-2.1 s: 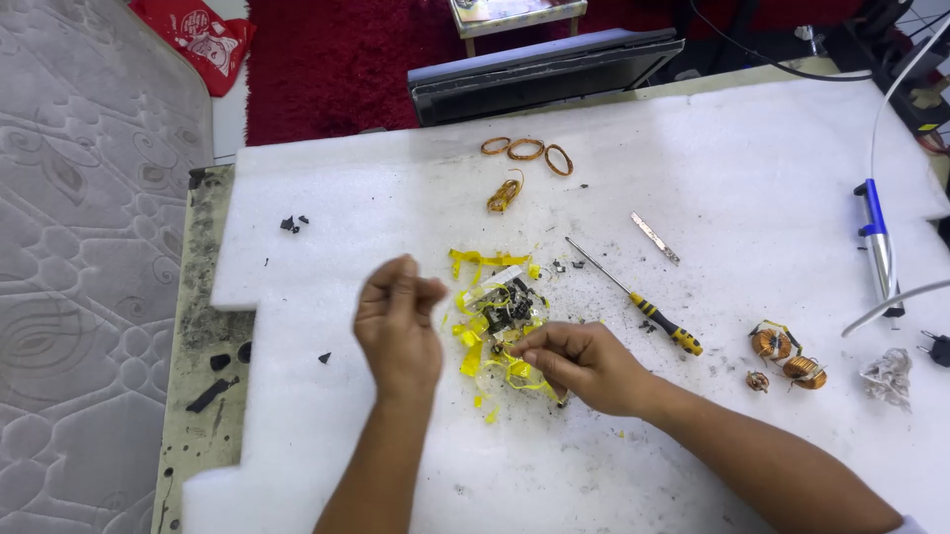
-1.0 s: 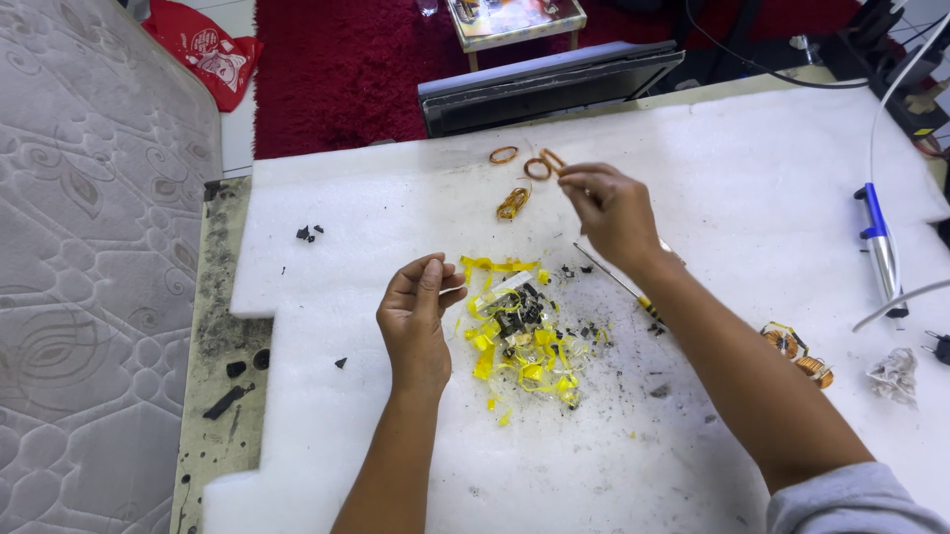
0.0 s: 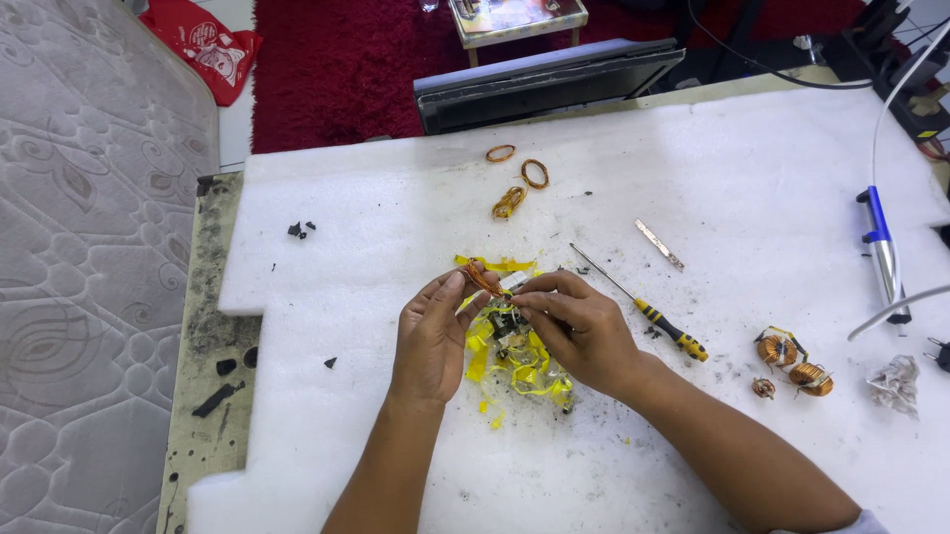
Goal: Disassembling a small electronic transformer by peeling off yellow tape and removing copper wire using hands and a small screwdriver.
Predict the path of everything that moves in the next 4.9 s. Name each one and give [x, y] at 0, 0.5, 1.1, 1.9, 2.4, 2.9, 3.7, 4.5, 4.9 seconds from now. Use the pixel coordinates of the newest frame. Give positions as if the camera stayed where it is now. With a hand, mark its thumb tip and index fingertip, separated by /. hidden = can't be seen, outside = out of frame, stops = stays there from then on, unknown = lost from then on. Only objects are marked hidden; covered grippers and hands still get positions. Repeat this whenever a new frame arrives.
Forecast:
large oval copper wire coil: [478, 277] [476, 276] [470, 282] [505, 286] [491, 282] [504, 288] [532, 312] [532, 317] [542, 327]
left hand: [461, 279]/[475, 261] [463, 283]/[466, 266] [446, 280]/[459, 265] [481, 294]/[496, 276] [481, 293]/[477, 272] [487, 294]/[484, 274] [520, 311]/[523, 292] [521, 320]/[524, 306] [521, 324]/[525, 312]
right hand: [525, 311]/[511, 298] [520, 316]/[509, 301] [528, 315]/[516, 308] [524, 331]/[515, 321] [537, 320]/[532, 314] [533, 324]/[522, 314] [537, 323]/[528, 312] [550, 317]/[537, 314] [546, 317]/[534, 305]

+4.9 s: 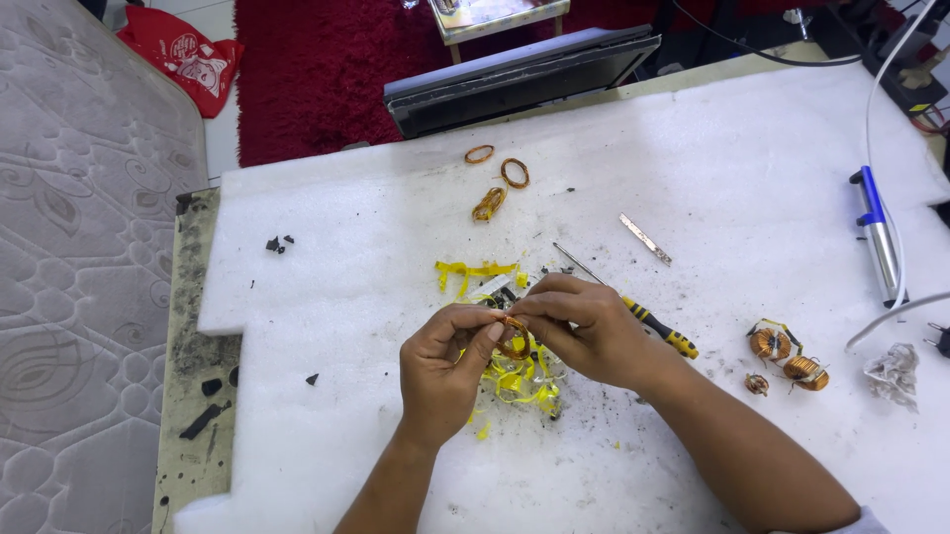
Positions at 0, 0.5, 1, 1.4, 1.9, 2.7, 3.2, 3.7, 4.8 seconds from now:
large oval copper wire coil: [512, 337] [510, 326] [498, 320] [498, 319] [507, 324] [506, 327] [492, 326] [499, 319] [501, 325]
left hand: [497, 331]/[500, 319] [505, 332]/[497, 317] [483, 316]/[476, 317] [492, 324]/[482, 323] [492, 326]/[487, 321] [500, 334]/[481, 332] [473, 319]/[488, 302] [485, 311]/[487, 303] [490, 320]/[508, 311]
right hand: [523, 322]/[510, 311] [513, 327]/[509, 315] [504, 323]/[504, 317] [505, 327]/[502, 319] [516, 313]/[516, 318] [521, 317]/[525, 317] [503, 335]/[507, 336] [509, 326]/[512, 324] [516, 321]/[499, 319]

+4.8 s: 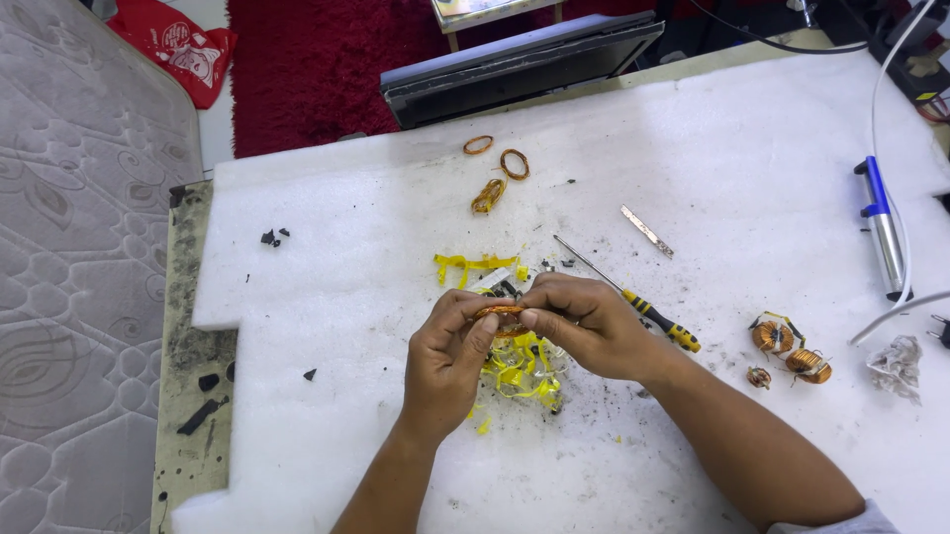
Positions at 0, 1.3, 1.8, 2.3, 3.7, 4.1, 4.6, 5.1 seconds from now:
left hand: [492, 314]/[510, 305] [494, 314]/[510, 288] [503, 316]/[504, 306] [514, 316]/[510, 313] [497, 315]/[498, 302] [505, 330]/[511, 314] [492, 317]/[500, 310] [487, 314]/[497, 314]
right hand: [518, 315]/[501, 313] [516, 310]/[523, 326] [513, 337]/[520, 327] [527, 316]/[531, 310] [506, 328]/[503, 316] [515, 324]/[511, 325] [514, 317]/[525, 304] [504, 324]/[503, 312]

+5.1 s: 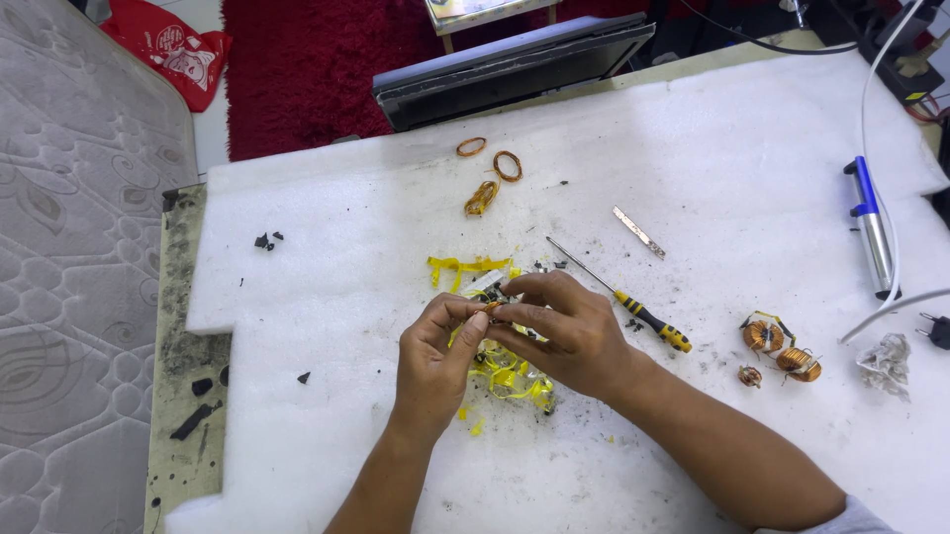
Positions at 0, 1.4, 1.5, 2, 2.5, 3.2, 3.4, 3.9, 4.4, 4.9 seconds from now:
large oval copper wire coil: [491, 313] [497, 314] [498, 315] [492, 323] [499, 336] [490, 327] [481, 323] [489, 317] stops
left hand: [478, 316]/[488, 315] [496, 318]/[495, 308] [496, 317]/[495, 308] [476, 316]/[492, 310] [495, 332]/[507, 317] [481, 318]/[482, 307] [468, 312]/[468, 309] [483, 319]/[488, 306] [484, 316]/[494, 324] [496, 320]/[496, 317]
right hand: [495, 325]/[493, 313] [513, 323]/[515, 311] [514, 322]/[514, 310] [517, 318]/[504, 320] [513, 326]/[508, 329] [501, 321]/[490, 310] [496, 345]/[483, 316] [502, 319]/[495, 312] [509, 319]/[499, 318] [506, 322]/[506, 322]

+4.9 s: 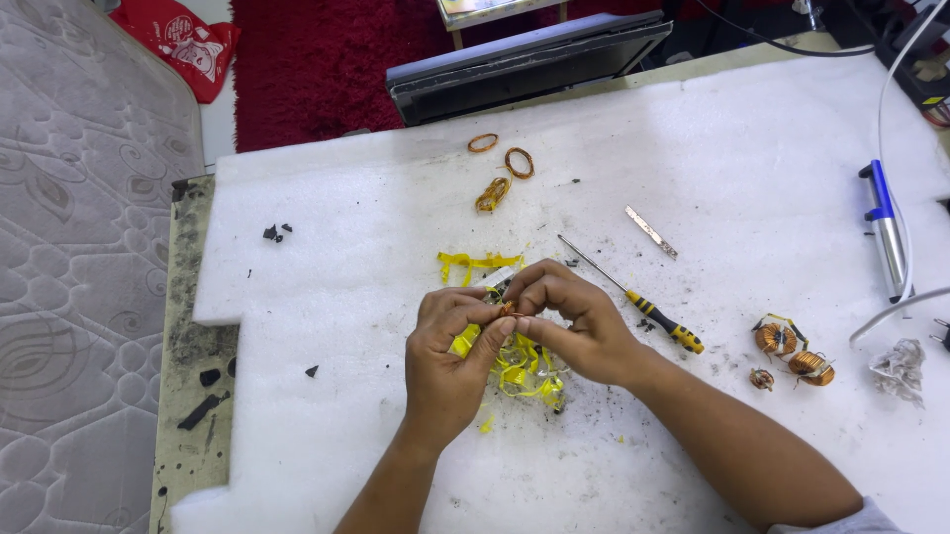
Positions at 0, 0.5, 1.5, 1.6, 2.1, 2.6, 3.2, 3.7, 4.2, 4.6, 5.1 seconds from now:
large oval copper wire coil: [506, 313] [513, 326] [521, 348] [514, 343] [501, 317] [507, 331] [503, 322] [516, 323] [513, 323] [509, 328] [523, 348]
left hand: [509, 317]/[508, 314] [500, 313]/[507, 295] [507, 334]/[522, 315] [505, 331]/[514, 315] [495, 312]/[498, 298] [499, 326]/[504, 308] [496, 322]/[500, 304] [504, 317]/[505, 307] [496, 315]/[503, 320] [497, 315]/[499, 313] [520, 342]/[517, 332]
right hand: [518, 319]/[518, 319] [524, 306]/[516, 302] [522, 328]/[509, 341] [519, 323]/[504, 337] [508, 318]/[503, 297] [511, 341]/[506, 326] [508, 320]/[502, 307] [522, 311]/[505, 314] [508, 321]/[497, 301] [512, 318]/[507, 311] [526, 331]/[520, 341]

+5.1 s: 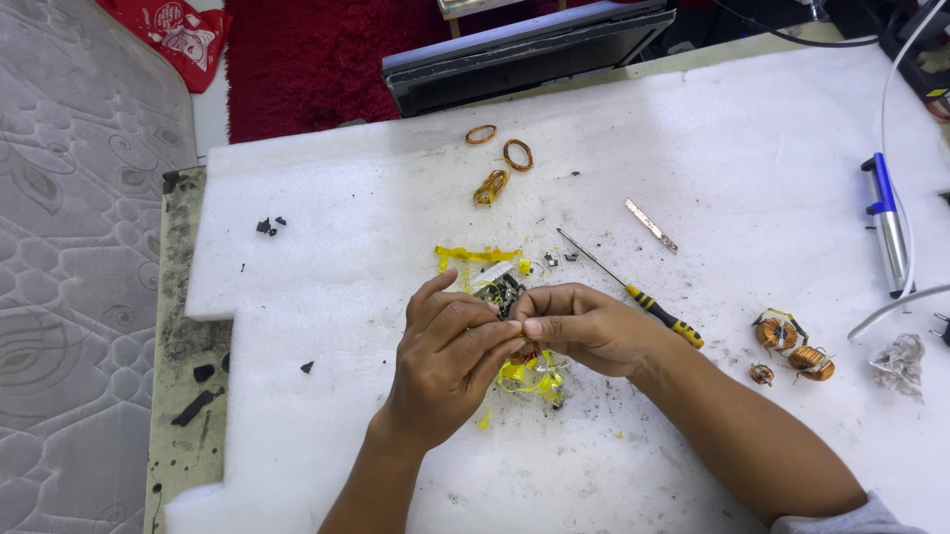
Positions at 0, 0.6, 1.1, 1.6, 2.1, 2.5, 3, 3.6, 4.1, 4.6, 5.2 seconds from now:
large oval copper wire coil: [522, 344] [506, 317] [540, 250] [540, 217] stops
small copper-wound toroid: [762, 374] [762, 374] [762, 374] [760, 375] [759, 377] [617, 365] [497, 296] [512, 291] [506, 293] [510, 296] [501, 300]
pile of yellow tape scraps: [520, 362] [520, 362] [520, 362] [507, 313] [514, 318] [505, 329] stops
left hand: [519, 338]/[516, 328] [505, 309]/[500, 303] [523, 323]/[475, 249] [528, 343]/[484, 247] [550, 369]/[505, 255] [544, 334]/[543, 302] [489, 298]/[497, 274] [507, 302]/[508, 280] [507, 303]/[507, 286] [514, 310]/[501, 289] [514, 307]/[502, 283]
right hand: [525, 327]/[519, 337] [505, 313]/[502, 302] [555, 256]/[553, 245] [582, 262]/[573, 247] [742, 382]/[734, 368] [618, 370]/[603, 351] [507, 298]/[503, 278] [530, 295]/[519, 270] [526, 299]/[520, 290] [527, 301]/[523, 296] [524, 302]/[506, 286]

